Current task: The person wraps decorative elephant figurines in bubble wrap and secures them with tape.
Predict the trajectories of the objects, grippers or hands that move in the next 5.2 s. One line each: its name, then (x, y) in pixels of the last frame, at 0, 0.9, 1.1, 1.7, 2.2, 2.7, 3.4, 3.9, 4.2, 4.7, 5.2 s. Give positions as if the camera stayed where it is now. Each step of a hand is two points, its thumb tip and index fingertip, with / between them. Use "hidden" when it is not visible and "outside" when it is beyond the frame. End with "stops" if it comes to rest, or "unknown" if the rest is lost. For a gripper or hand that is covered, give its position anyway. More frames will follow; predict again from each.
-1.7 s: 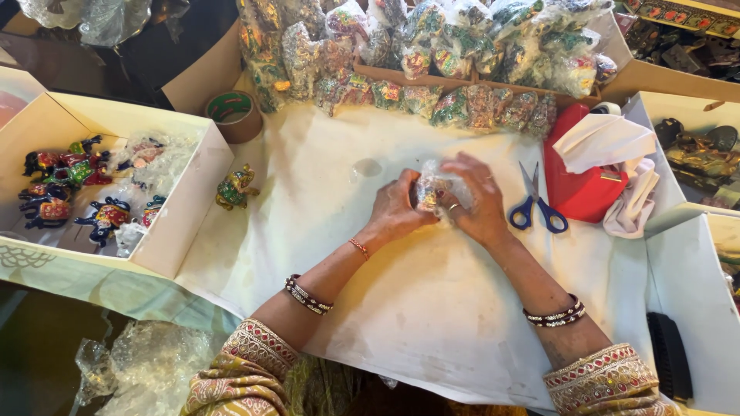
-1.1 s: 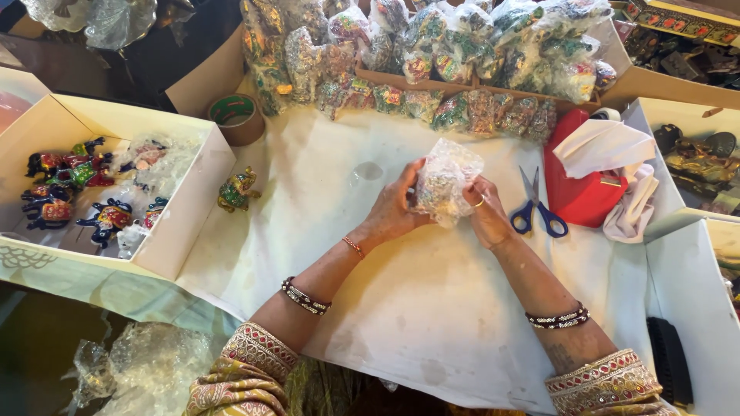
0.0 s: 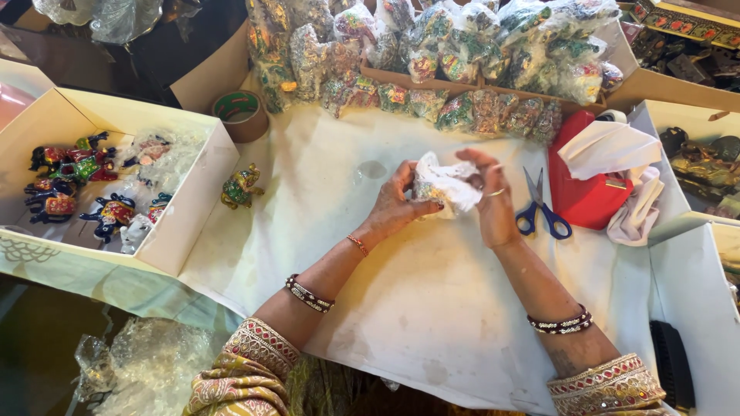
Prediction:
bubble-wrapped elephant figurine: (439, 187) (438, 188) (441, 192) (447, 189) (442, 189) (443, 202) (438, 194) (445, 201) (446, 202) (441, 200) (441, 198)
left hand: (439, 206)/(430, 167) (440, 204)/(440, 179) (429, 185)/(434, 174) (440, 203)/(437, 173) (437, 199)/(430, 171) (439, 204)/(443, 187) (422, 196)/(432, 186) (424, 205)/(441, 198) (427, 205)/(438, 196) (425, 204)/(437, 193) (433, 199)/(438, 189)
right hand: (502, 165)/(466, 153) (433, 216)/(442, 169) (440, 206)/(445, 172) (449, 199)/(448, 176) (440, 206)/(442, 179) (448, 198)/(447, 181) (492, 170)/(475, 162) (454, 187)/(444, 188) (447, 195)/(441, 187) (439, 203)/(438, 182) (440, 204)/(438, 181)

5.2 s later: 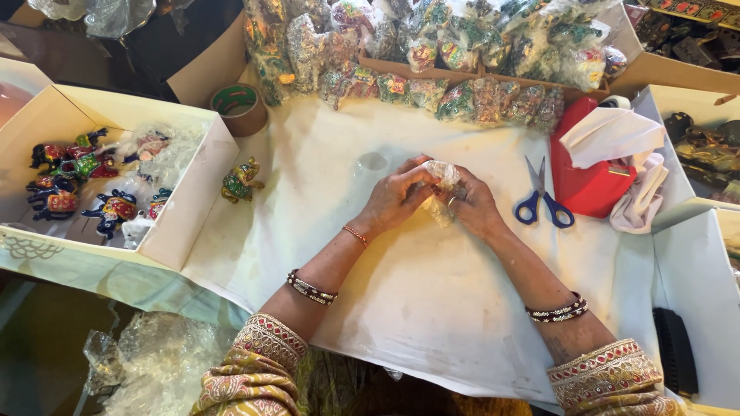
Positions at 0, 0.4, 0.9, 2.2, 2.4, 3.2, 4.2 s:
left hand: (431, 188)/(436, 178) (427, 186)/(433, 160) (420, 176)/(424, 165) (427, 199)/(436, 183) (427, 198)/(435, 183) (429, 196)/(434, 179) (429, 194)/(430, 166)
right hand: (438, 193)/(436, 170) (437, 192)/(436, 171) (419, 209)/(432, 171) (452, 183)/(450, 162) (453, 182)/(451, 172) (456, 175)/(466, 156) (446, 186)/(442, 177)

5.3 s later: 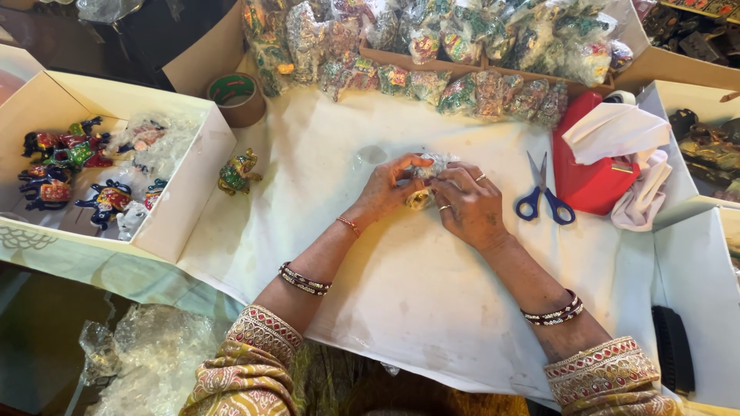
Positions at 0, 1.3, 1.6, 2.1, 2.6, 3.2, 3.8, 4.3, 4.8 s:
pale pinkish-white cloth: (620, 140) (620, 140) (620, 140) (620, 140) (626, 136) (624, 194) (624, 203) (623, 193) (637, 188)
left hand: (425, 183)/(431, 165) (424, 175)/(427, 155) (425, 174)/(425, 153) (418, 174)/(418, 153) stops
right hand: (440, 195)/(434, 184) (466, 173)/(474, 149) (480, 166)/(480, 159) (543, 165)/(544, 161) (643, 144)/(648, 129) (633, 198)/(633, 187) (618, 213)/(623, 196) (615, 205)/(651, 176) (612, 222)/(617, 204)

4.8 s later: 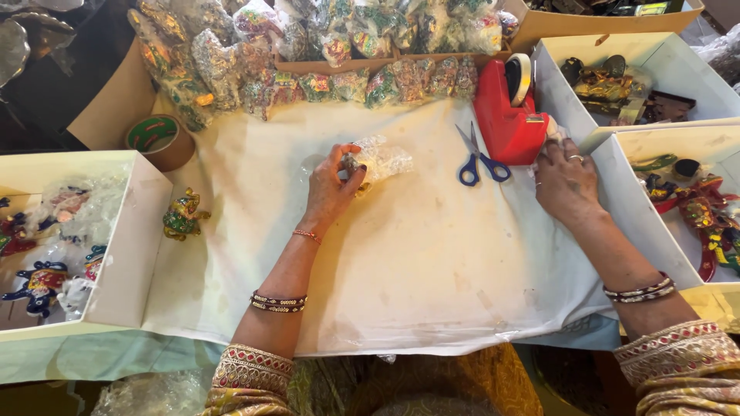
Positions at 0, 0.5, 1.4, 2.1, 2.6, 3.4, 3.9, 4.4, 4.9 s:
pale pinkish-white cloth: (553, 134) (543, 148) stops
strip of clear tape: hidden hidden (540, 95) (542, 125) (521, 170) (375, 158) (379, 157) (380, 159) (392, 159)
left hand: (363, 168)/(356, 151) (363, 167)/(357, 151) (364, 169)/(358, 152) (364, 167)/(357, 150) (365, 167)/(357, 150) (368, 170)/(361, 152) (366, 167)/(378, 147) (367, 165)/(374, 148) (360, 163)/(361, 142)
right hand: (543, 170)/(542, 154) (552, 109)/(553, 106) (546, 103)/(544, 105) (537, 132)/(537, 138) (538, 186)/(528, 169) (393, 179)/(374, 155) (392, 172)/(383, 153) (380, 169)/(386, 157) (391, 168)/(399, 149)

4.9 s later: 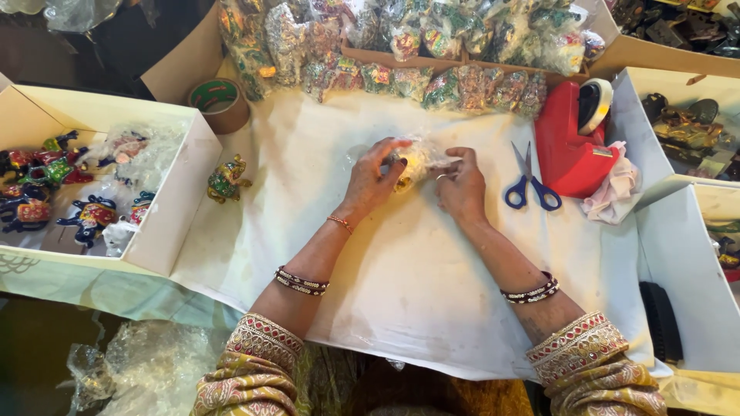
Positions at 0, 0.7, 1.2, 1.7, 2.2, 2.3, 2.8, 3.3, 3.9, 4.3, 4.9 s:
left hand: (404, 164)/(409, 142) (413, 176)/(396, 123) (413, 179)/(426, 152) (415, 181)/(425, 163) (419, 170)/(418, 153) (415, 168)/(416, 157) (414, 170)/(416, 160) (420, 170)/(417, 164) (418, 168)/(410, 148) (409, 161)/(405, 144) (417, 165)/(406, 144)
right hand: (434, 174)/(446, 156) (438, 171)/(433, 154) (440, 179)/(443, 132) (435, 164)/(436, 136) (427, 169)/(429, 147) (434, 169)/(435, 146) (432, 162)/(434, 154) (429, 166)/(432, 147) (442, 159)/(436, 146) (419, 170)/(425, 149) (420, 174)/(433, 149)

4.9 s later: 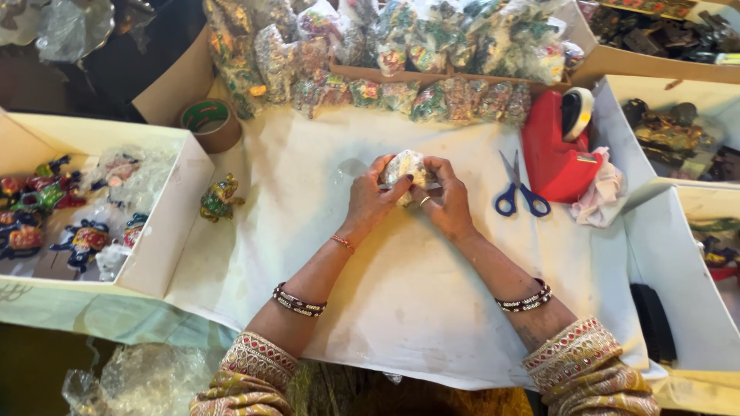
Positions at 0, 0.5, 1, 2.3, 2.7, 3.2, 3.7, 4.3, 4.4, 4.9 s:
strip of clear tape: hidden hidden hidden (588, 144) (589, 171) (591, 173) (504, 177) (416, 178) stops
left hand: (410, 177)/(399, 157) (410, 181)/(400, 161) (409, 181)/(399, 160) (409, 184)/(398, 161) (407, 183)/(397, 162) (409, 183)/(399, 160) (413, 182)/(403, 159) (415, 190)/(407, 161) stops
right hand: (413, 186)/(425, 161) (501, 161)/(497, 155) (642, 158)/(616, 150) (593, 150)/(594, 154) (590, 178)/(588, 180) (590, 180)/(591, 182) (510, 181)/(507, 180) (417, 180)/(419, 185) (420, 180)/(426, 188) (416, 183)/(424, 193)

